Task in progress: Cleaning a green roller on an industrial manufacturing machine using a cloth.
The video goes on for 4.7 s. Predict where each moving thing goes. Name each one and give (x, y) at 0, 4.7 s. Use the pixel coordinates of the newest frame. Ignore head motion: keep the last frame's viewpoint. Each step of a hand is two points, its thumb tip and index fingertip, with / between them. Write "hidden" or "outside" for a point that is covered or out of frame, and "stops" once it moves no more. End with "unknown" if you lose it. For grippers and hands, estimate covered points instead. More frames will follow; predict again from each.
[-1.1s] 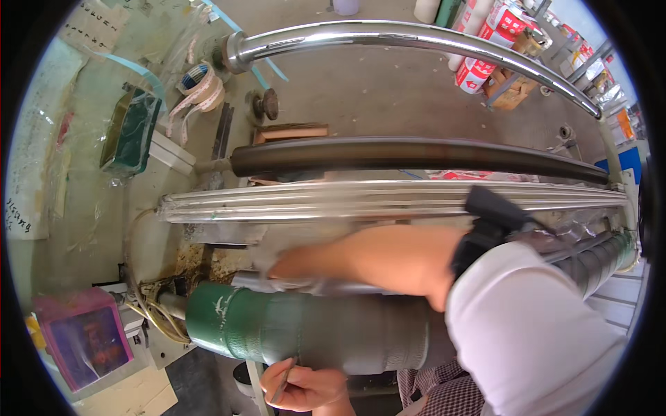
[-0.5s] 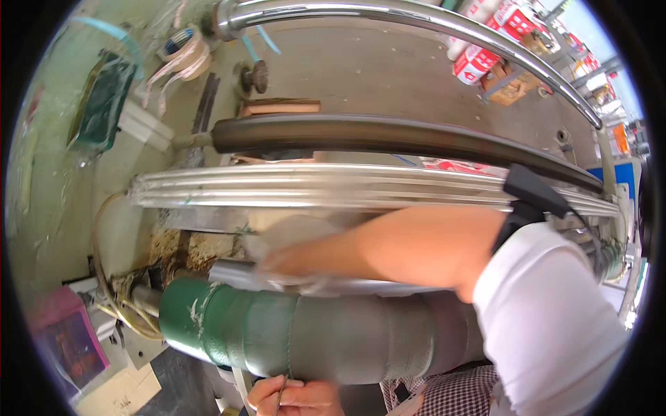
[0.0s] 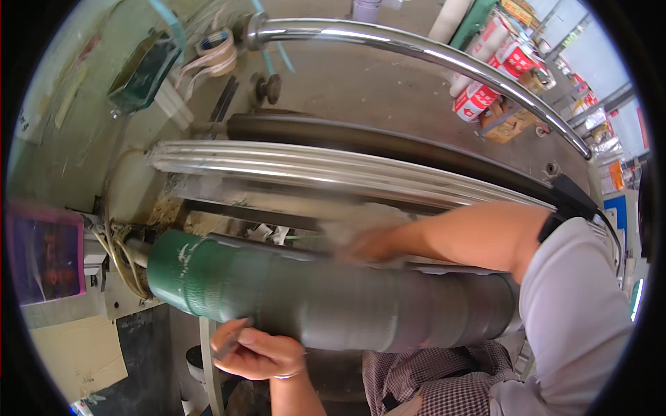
white cloth bundled with clear plastic film: (356, 231) (576, 267)
right hand: (340, 265)/(338, 256) (570, 271)/(565, 263)

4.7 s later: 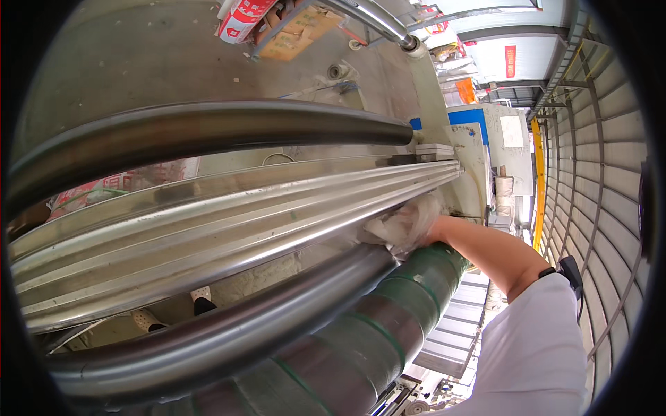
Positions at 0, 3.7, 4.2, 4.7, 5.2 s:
white cloth bundled with clear plastic film: (401, 227) (384, 235) (320, 276) hidden hidden
right hand: (386, 236)/(373, 222) (390, 252)/(382, 245) (292, 284)/(294, 267) unknown

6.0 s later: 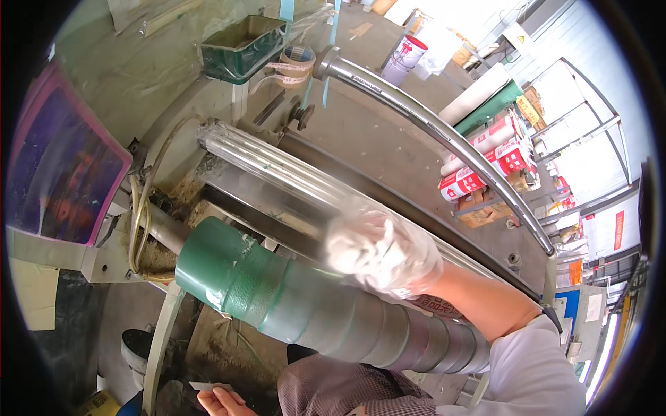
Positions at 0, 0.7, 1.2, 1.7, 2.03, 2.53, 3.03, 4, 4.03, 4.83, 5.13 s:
white cloth bundled with clear plastic film: (369, 250) (310, 228) (303, 227) (332, 240) (306, 225) (332, 237) (462, 302) (538, 330) (538, 329) (545, 329) (536, 328)
small metal scraper blade: (204, 386) (199, 392) (196, 384) (191, 392) (193, 387) (198, 394) (258, 415) (493, 340) (493, 340) (499, 342) (499, 346)
left hand: (212, 386)/(218, 388) (209, 391)/(213, 394) (207, 384)/(212, 387) (200, 390)/(203, 393) (202, 388)/(206, 389) (207, 393)/(212, 396) (276, 410)/(273, 414) (496, 339)/(485, 345) (496, 339)/(485, 345) (503, 341)/(490, 346) (502, 343)/(491, 348)
right hand: (355, 261)/(343, 254) (294, 237)/(294, 238) (291, 244)/(286, 241) (308, 245)/(308, 243) (285, 228)/(290, 229) (309, 241)/(312, 240) (445, 313)/(449, 307) (536, 326)/(538, 330) (536, 326)/(539, 330) (537, 323)/(535, 321) (533, 321)/(531, 328)

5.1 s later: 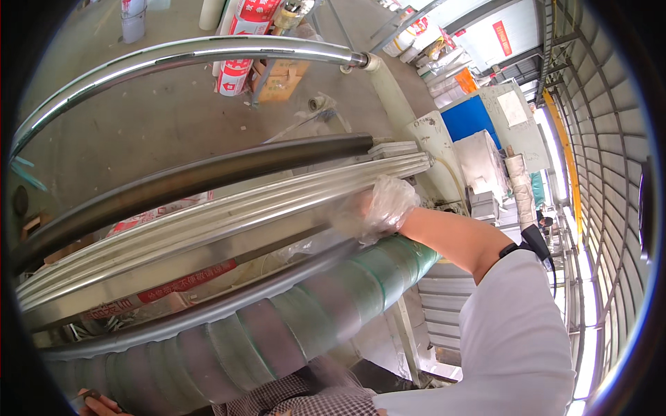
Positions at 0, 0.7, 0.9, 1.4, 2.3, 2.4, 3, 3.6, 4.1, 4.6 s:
white cloth bundled with clear plastic film: (369, 213) (381, 205) (339, 221) (400, 189) (465, 322) (461, 309) (459, 310) (469, 389) outside (477, 380)
small metal scraper blade: hidden (87, 401) (90, 408) outside (316, 406) (370, 399) (442, 368) (341, 357) (199, 302) (205, 274)
left hand: (82, 394)/(88, 397) (88, 398)/(94, 400) (92, 403)/(98, 405) (91, 385)/(96, 386) (320, 415)/(303, 411) (373, 408)/(358, 404) (438, 372)/(438, 366) (362, 360)/(363, 348) (201, 318)/(199, 302) (206, 287)/(200, 284)
right hand: (340, 208)/(360, 215) (354, 203)/(362, 199) (327, 223)/(334, 219) (400, 188)/(408, 183) (492, 328)/(491, 302) (484, 313)/(482, 289) (461, 317)/(447, 287) (474, 404)/(477, 398) (495, 411)/(496, 411) (494, 383)/(497, 377)

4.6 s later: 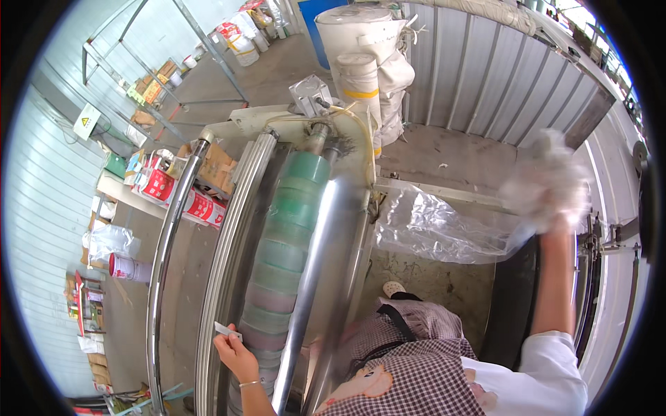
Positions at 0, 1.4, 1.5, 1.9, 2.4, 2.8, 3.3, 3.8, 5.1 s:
white cloth bundled with clear plastic film: (547, 184) (364, 200) (343, 214) (255, 213) (331, 223) (259, 195) (332, 221) (254, 204) (322, 201)
small metal scraper blade: (226, 331) (226, 322) (226, 339) (254, 355) (226, 350) (238, 351) (232, 344) stops
left hand: (230, 335)/(230, 336) (233, 329)/(233, 333) (232, 342)/(233, 345) (255, 353)/(254, 355) (230, 353)/(231, 356) (242, 351)/(243, 353) stops
right hand: (566, 167)/(568, 153) (352, 211)/(356, 207) (336, 209)/(332, 208) (228, 237)/(266, 235) (320, 221)/(313, 217) (244, 218)/(252, 219) (315, 211)/(311, 208) (246, 224)/(255, 225) (304, 218)/(301, 195)

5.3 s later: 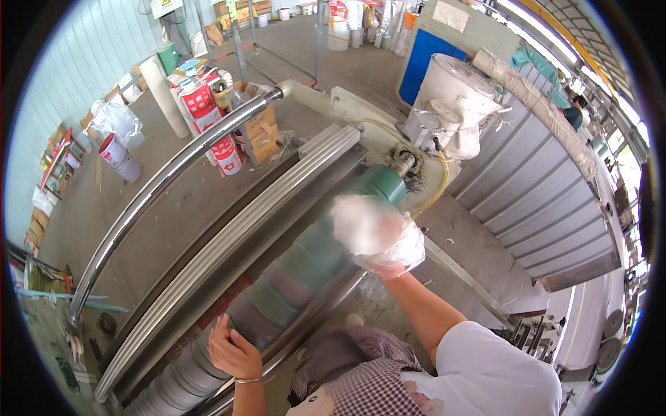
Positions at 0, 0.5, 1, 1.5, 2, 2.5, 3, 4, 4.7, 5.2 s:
white cloth bundled with clear plastic film: (374, 230) (355, 207) (348, 183) (372, 231) (357, 220) (338, 181) (408, 251) (414, 223) (395, 233) (373, 234)
small metal scraper blade: (221, 321) (214, 309) (208, 310) (203, 311) (199, 305) (211, 317) (202, 301) hidden hidden hidden
left hand: (228, 328)/(225, 326) (217, 320)/(215, 319) (242, 332)/(238, 325) (205, 321)/(205, 325) (198, 316)/(198, 318) (213, 324)/(213, 327) (203, 311)/(203, 316) (315, 206)/(314, 204) (334, 209)/(337, 209) (340, 219)/(342, 218)
right hand: (357, 217)/(349, 210) (322, 207)/(343, 223) (343, 216)/(350, 212) (352, 208)/(342, 222) (323, 214)/(326, 216) (331, 208)/(335, 205) (375, 251)/(391, 257) (397, 210)/(402, 194) (371, 234)/(382, 212) (353, 242)/(356, 233)

